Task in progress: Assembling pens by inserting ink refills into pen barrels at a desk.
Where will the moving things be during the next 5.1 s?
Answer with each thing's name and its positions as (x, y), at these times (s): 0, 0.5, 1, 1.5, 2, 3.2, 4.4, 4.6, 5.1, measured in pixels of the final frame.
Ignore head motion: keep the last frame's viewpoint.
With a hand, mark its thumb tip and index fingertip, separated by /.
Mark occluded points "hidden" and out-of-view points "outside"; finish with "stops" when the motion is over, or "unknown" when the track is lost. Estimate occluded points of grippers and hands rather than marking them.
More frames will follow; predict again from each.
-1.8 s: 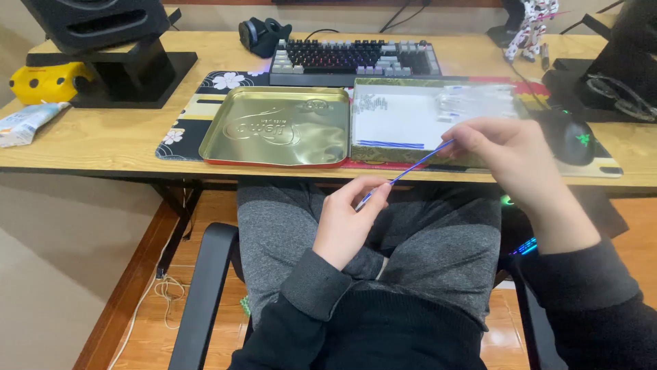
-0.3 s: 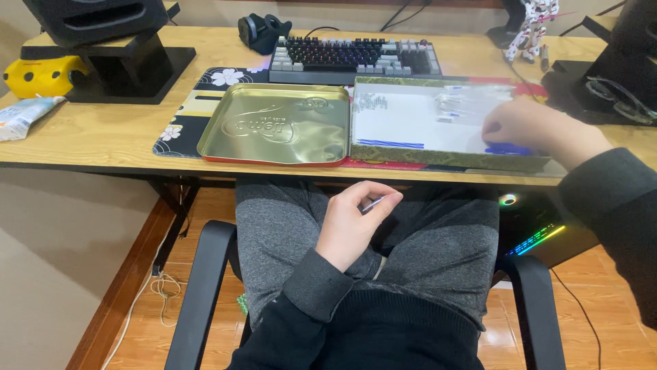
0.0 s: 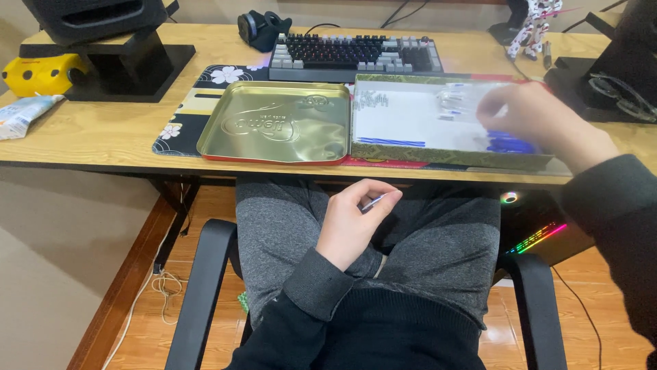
clear pen barrel with white clip: (373, 202) (380, 206) (381, 202) (384, 196) (392, 199) (413, 195) (333, 139) (287, 106) (256, 102)
blue pen plunger: hidden (418, 181) (412, 183) (406, 187) (406, 196) (439, 192) (352, 128) (306, 98) hidden
left hand: (396, 197)/(397, 197) (407, 194)/(408, 188) (401, 193)/(402, 187) (401, 191)/(402, 185) (407, 198)/(405, 193) (404, 201)/(407, 189) (327, 150)/(327, 144) (271, 119)/(281, 108) (249, 124)/(252, 121)
right hand: (486, 117)/(482, 123) (424, 173)/(422, 156) (421, 179)/(421, 163) (411, 186)/(419, 177) (412, 204)/(411, 194) (495, 169)/(475, 162) (488, 174)/(472, 158) (462, 184)/(455, 166) (462, 188)/(456, 169)

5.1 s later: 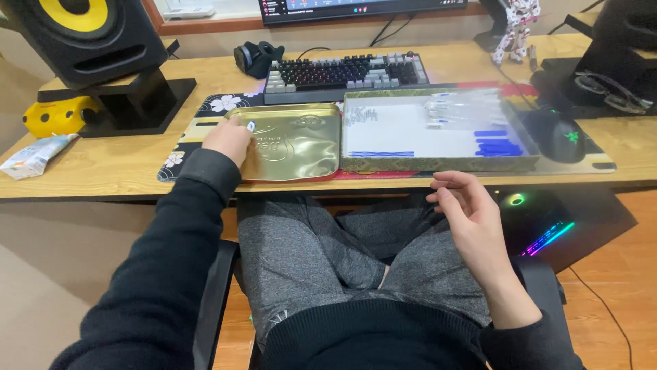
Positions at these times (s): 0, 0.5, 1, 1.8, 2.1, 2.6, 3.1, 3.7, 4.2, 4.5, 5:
clear pen barrel with white clip: (249, 126) (226, 124) (223, 127) (215, 134) stops
clear pen barrel with white clip: hidden hidden hidden hidden hidden hidden (402, 89) (360, 176) (372, 181) (374, 181) (378, 186)
left hand: (245, 147)/(248, 143) (233, 135)/(226, 133) (241, 128)/(227, 119) (339, 178)/(341, 151) (339, 180)/(341, 155) (344, 168)/(340, 146) (324, 173)/(327, 159) (354, 190)/(358, 177) (366, 194)/(369, 180) (367, 197)/(370, 181) (370, 199)/(372, 187)
right hand: (442, 193)/(436, 176) (443, 192)/(437, 176) (450, 134)/(441, 131) (438, 129)/(438, 129) (449, 126)/(449, 143) (452, 134)/(446, 134) (407, 107)/(389, 70) (371, 109)/(368, 96) (352, 134)/(367, 118) (354, 134)/(371, 127) (372, 123)/(376, 126)

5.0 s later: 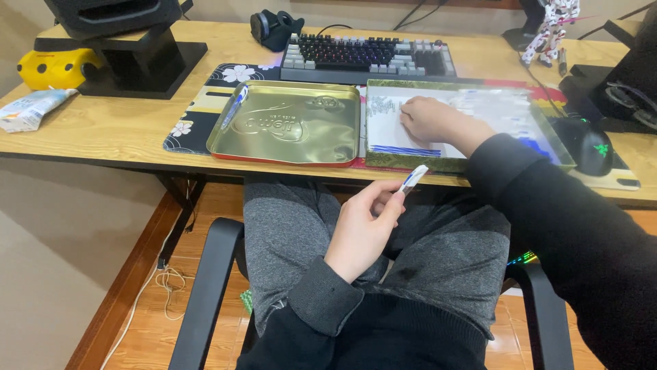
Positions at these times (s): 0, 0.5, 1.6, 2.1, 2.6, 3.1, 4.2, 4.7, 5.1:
clear pen barrel with white clip: (410, 183) (408, 186) (407, 189) (410, 187) (411, 185) (408, 185) (389, 206) (383, 201) (387, 205)
thin blue ink refill: hidden hidden hidden hidden hidden hidden (454, 153) (440, 162) hidden
right hand: (400, 115)/(402, 118) (411, 116)/(411, 120) (421, 170)/(414, 158) (434, 178)/(426, 167) (422, 128)/(418, 121) (407, 155)/(404, 154) (446, 157)/(441, 143) (436, 163)/(427, 157) (424, 196)/(417, 174)

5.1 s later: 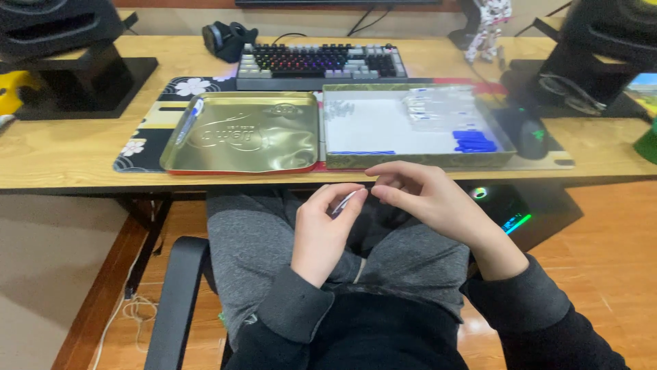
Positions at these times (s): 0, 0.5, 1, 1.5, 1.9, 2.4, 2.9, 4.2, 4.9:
clear pen barrel with white clip: (342, 205) (352, 206) (352, 205) (344, 204) (354, 208) (359, 205) (356, 216) (372, 216) (389, 216)
blue pen plunger: hidden hidden hidden hidden hidden (435, 138) (394, 193) (388, 215) hidden
left hand: (363, 193)/(363, 184) (367, 196)/(365, 187) (369, 197)/(365, 188) (363, 199)/(367, 195) (368, 203)/(372, 200) (371, 206)/(375, 199) (380, 207)/(377, 198) (379, 209)/(381, 195) (381, 221)/(388, 216)
right hand: (374, 192)/(368, 172) (373, 196)/(362, 181) (374, 191)/(365, 193) (468, 139)/(469, 142) (476, 139)/(477, 152) (432, 149)/(431, 125) (391, 194)/(390, 178) (380, 222)/(374, 206) (379, 209)/(385, 164)

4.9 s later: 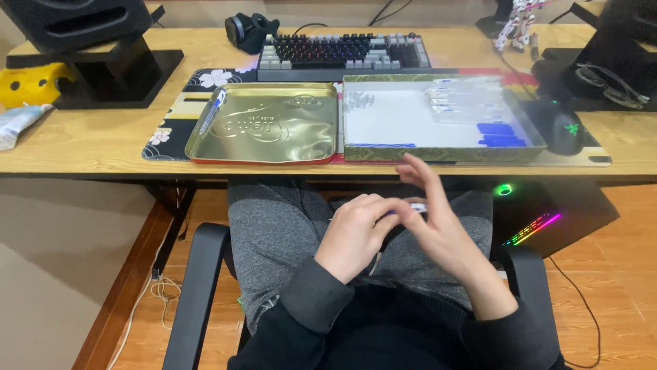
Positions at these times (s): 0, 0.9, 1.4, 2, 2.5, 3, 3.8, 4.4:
clear pen barrel with white clip: (407, 209) (399, 205) (311, 165) (229, 129) (216, 110) (209, 114) stops
blue pen plunger: hidden (420, 201) (274, 148) hidden hidden hidden (200, 134) (200, 134)
left hand: (399, 215)/(406, 209) (397, 210)/(396, 198) (315, 152)/(309, 144) (221, 140)/(224, 131) (214, 124)/(205, 123) (235, 116)/(225, 121) (400, 214)/(408, 211) (394, 205)/(405, 200)
right hand: (397, 202)/(405, 157) (436, 180)/(430, 152) (413, 211)/(402, 217) (393, 227)/(387, 230) (386, 227)/(382, 233) (389, 226)/(383, 234) (458, 122)/(452, 113) (451, 108)/(442, 97)

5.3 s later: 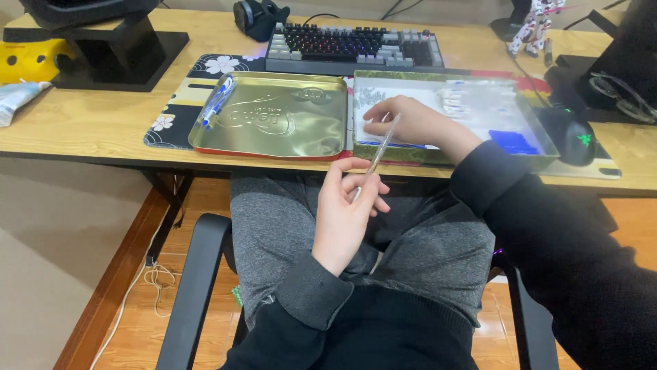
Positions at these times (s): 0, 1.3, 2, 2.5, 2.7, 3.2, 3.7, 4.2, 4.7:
clear pen barrel with white clip: (378, 156) (379, 177) (379, 185) (384, 202) (379, 190) (373, 175) (380, 176) (376, 174) (382, 181)
left hand: (375, 177)/(367, 163) (376, 172)/(377, 165) (373, 172)/(374, 171) (397, 188)/(391, 188) (394, 190)/(384, 180) (376, 182)/(380, 156) (377, 181)/(389, 156) (375, 180)/(380, 163) (380, 186)/(387, 175)
right hand: (367, 128)/(366, 120) (357, 131)/(356, 132) (388, 107)/(392, 117) (409, 118)/(404, 116) (404, 124)/(408, 105) (405, 178)/(387, 174) (408, 169)/(396, 165) (429, 112)/(425, 107) (501, 148)/(510, 165)

